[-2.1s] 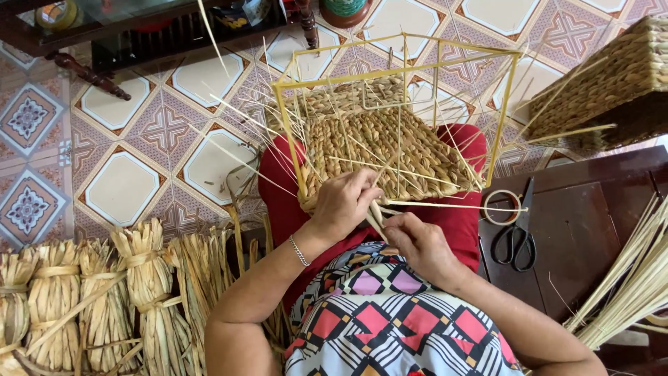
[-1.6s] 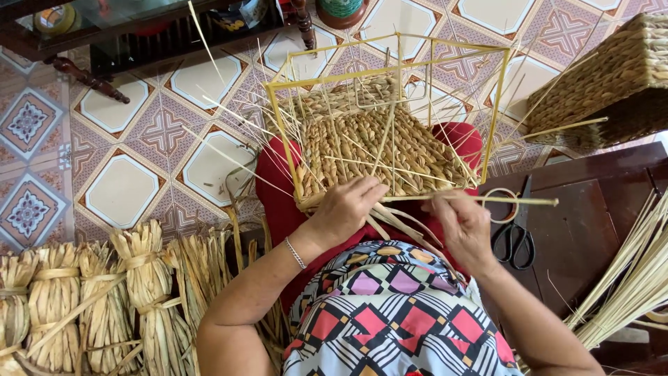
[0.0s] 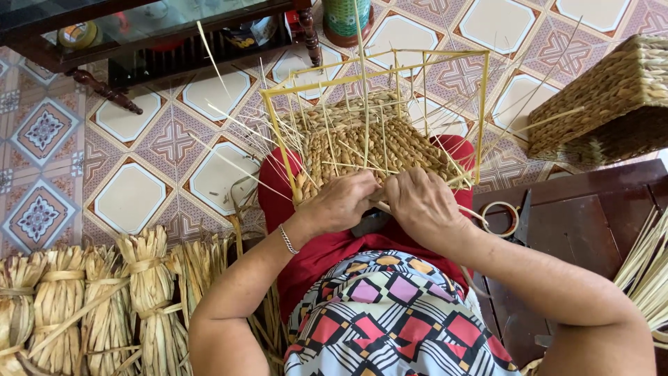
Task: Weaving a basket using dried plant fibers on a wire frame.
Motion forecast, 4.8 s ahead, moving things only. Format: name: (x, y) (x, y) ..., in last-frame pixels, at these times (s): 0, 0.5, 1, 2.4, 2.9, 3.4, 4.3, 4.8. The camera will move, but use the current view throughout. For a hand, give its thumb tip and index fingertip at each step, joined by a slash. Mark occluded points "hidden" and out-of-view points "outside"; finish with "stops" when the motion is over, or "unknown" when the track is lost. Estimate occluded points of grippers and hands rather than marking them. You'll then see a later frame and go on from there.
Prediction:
partly woven basket on yellow wire frame: (372, 143) (363, 144) (370, 141) (361, 138) (357, 141) (362, 138) (367, 138) (359, 145)
greenish dried fiber strand: (378, 198) (380, 201) (382, 193) (394, 190) (347, 200) (350, 194) (384, 191) (384, 191)
long pale dried fiber strand: (467, 225) (418, 251) (410, 246) (419, 252) (407, 256) (403, 247) (382, 222) (402, 250)
golden-brown dried fiber strand: hidden hidden hidden hidden hidden (240, 258) (272, 282) (450, 227)
left hand: (372, 202)/(373, 199) (379, 207)/(368, 196) (370, 215)/(359, 217) (362, 172)/(351, 174) (319, 177)/(320, 169) (249, 282)/(246, 278) (294, 274)/(293, 267) (355, 226)/(349, 209)
right hand: (398, 197)/(398, 186) (384, 195)/(390, 205) (380, 198)/(391, 190) (476, 177)/(483, 167) (365, 203)/(358, 191) (365, 196)/(367, 186) (379, 237)/(375, 227) (557, 192)/(534, 196)

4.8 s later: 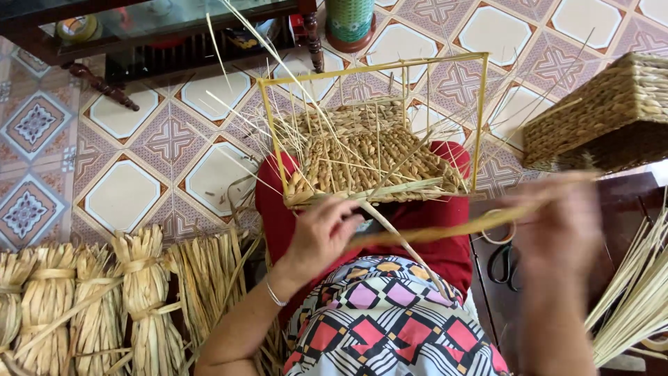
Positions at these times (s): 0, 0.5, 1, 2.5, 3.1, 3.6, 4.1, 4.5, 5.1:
long pale dried fiber strand: (407, 247) (407, 247) (418, 256) (371, 119) (414, 250) (463, 216) (461, 215) (431, 248) (433, 259)
golden-brown dried fiber strand: (459, 226) (462, 197) (454, 207) (454, 233) (398, 210) (417, 217) (439, 225) (478, 221) (420, 244)
left hand: (364, 221)/(359, 204) (372, 205)/(370, 200) (367, 215)/(364, 214) (388, 205)/(379, 183) (374, 194)/(378, 186) (385, 205)/(396, 186) (389, 204)/(402, 189) (390, 204)/(395, 196) (379, 229)/(389, 211)
right hand: (568, 196)/(544, 199) (449, 205)/(458, 197) (383, 198)/(391, 196) (390, 173)/(384, 151) (404, 210)/(409, 208) (434, 211)/(431, 205) (454, 252)/(466, 212) (461, 214)/(461, 206) (389, 179)/(396, 178)

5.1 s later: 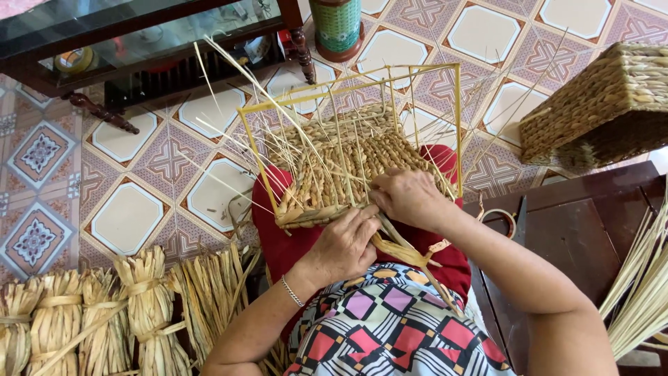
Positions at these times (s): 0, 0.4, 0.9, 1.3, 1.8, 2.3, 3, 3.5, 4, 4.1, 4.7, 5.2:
long pale dried fiber strand: (423, 266) (422, 264) (428, 250) (436, 253) (422, 257) (423, 245) (391, 240) (406, 241) (410, 245) (410, 244) hidden hidden
golden-brown dried fiber strand: (407, 254) (406, 250) (400, 207) (419, 193) (515, 196) (431, 196) (411, 258) (417, 234) (424, 240) (424, 239) (425, 239) (433, 237)
left hand: (366, 241)/(373, 223) (366, 240)/(374, 224) (365, 196)/(360, 186) (398, 205)/(385, 194) (391, 210)/(389, 202) (386, 204)/(385, 200) (388, 194)/(383, 190) (383, 191)/(380, 178) (384, 192)/(375, 167) (384, 191)/(377, 166) (401, 189)/(401, 188) (401, 198)/(407, 194)
right hand: (373, 191)/(380, 188) (370, 189)/(372, 183) (395, 196)/(389, 187) (427, 183)/(406, 191) (439, 179)/(468, 160) (427, 202)/(438, 191) (395, 230)/(399, 229) (415, 203)/(417, 212) (406, 177)/(404, 167) (403, 177)/(400, 164) (403, 205)/(417, 195) (415, 228)/(411, 205)

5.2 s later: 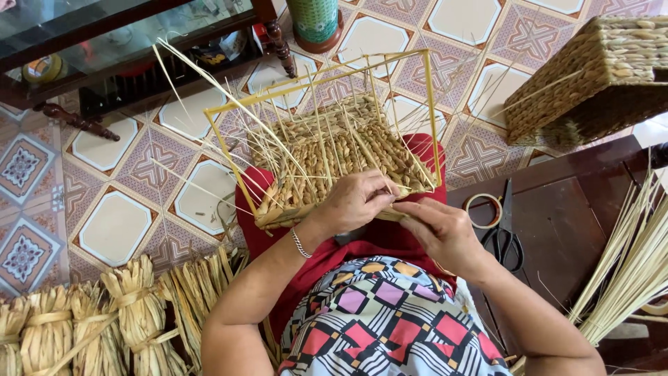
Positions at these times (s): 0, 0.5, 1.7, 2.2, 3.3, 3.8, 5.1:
golden-brown dried fiber strand: (423, 235) (441, 261) (434, 262) (430, 273) (425, 272) hidden (431, 263)
tan dried fiber strand: hidden hidden hidden hidden (249, 279) (392, 222) (478, 196)
left hand: (389, 196)/(394, 192) (389, 207)/(393, 199) (390, 187)/(377, 185) (378, 182)/(373, 164) (256, 293)/(259, 288) (384, 245)/(373, 230) (380, 215)/(377, 214)
right hand: (404, 226)/(398, 203) (410, 215)/(397, 192) (392, 210)/(405, 212) (403, 224)/(383, 205) (388, 221)/(381, 205) (398, 223)/(391, 203) (388, 202)/(402, 197)

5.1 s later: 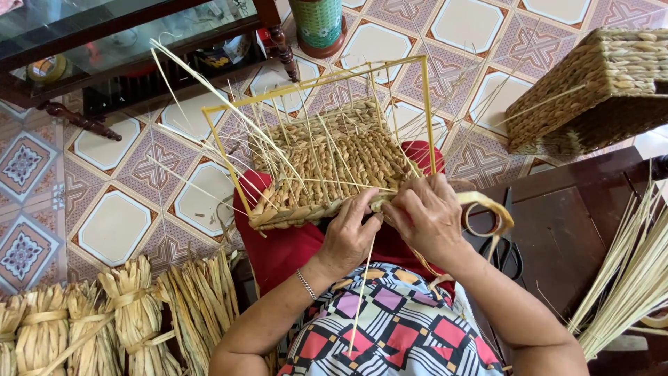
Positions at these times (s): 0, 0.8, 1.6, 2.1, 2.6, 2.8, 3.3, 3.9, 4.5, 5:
golden-brown dried fiber strand: (428, 266) (417, 253) (418, 254) hidden hidden hidden hidden hidden hidden hidden
tan dried fiber strand: (475, 201) (462, 212) (457, 224) (443, 217) (466, 229) (457, 224) (454, 230) (427, 229) (433, 230) (438, 233)
left hand: (378, 218)/(375, 217) (380, 209)/(377, 209) (396, 206)/(408, 184) (390, 199)/(403, 190) (411, 213)/(406, 198) (403, 206)/(403, 191) (389, 210)/(387, 209) (400, 190)/(396, 186) (398, 190)/(392, 171) (396, 192)/(399, 183)
right hand: (385, 206)/(399, 201) (374, 192)/(375, 180) (417, 217)/(422, 205) (437, 220)/(442, 210) (431, 198)/(446, 193) (431, 191)/(441, 188) (418, 197)/(442, 199) (418, 202)/(433, 204) (426, 188)/(430, 185) (414, 174)/(417, 172)

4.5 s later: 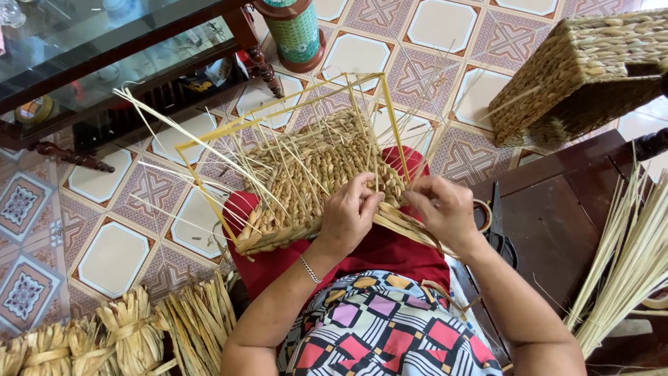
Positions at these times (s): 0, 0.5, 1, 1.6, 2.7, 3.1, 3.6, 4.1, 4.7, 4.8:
partly woven basket on yellow wire frame: (307, 170) (305, 167) (303, 165) (306, 164) (297, 167) (292, 169) (292, 169) (288, 171) stops
tan dried fiber strand: (417, 232) (424, 234) (431, 228) (499, 232) (423, 222) (414, 224) (412, 201) (418, 203) (436, 200) (446, 192)
left hand: (381, 194)/(372, 176) (379, 196)/(381, 188) (395, 190)/(393, 192) (391, 201)/(404, 195) (393, 213)/(384, 210) (384, 186)/(370, 185) (384, 190)/(373, 182) (375, 221)/(352, 209) (388, 218)/(389, 184) (387, 216)/(390, 183)
right hand: (407, 190)/(411, 187) (395, 177)/(398, 175) (404, 207)/(422, 190) (424, 214)/(414, 196) (398, 195)/(417, 187) (401, 206)/(414, 202) (409, 204)/(413, 194) (401, 188)/(408, 186) (418, 199)/(422, 186) (420, 199)/(419, 185)

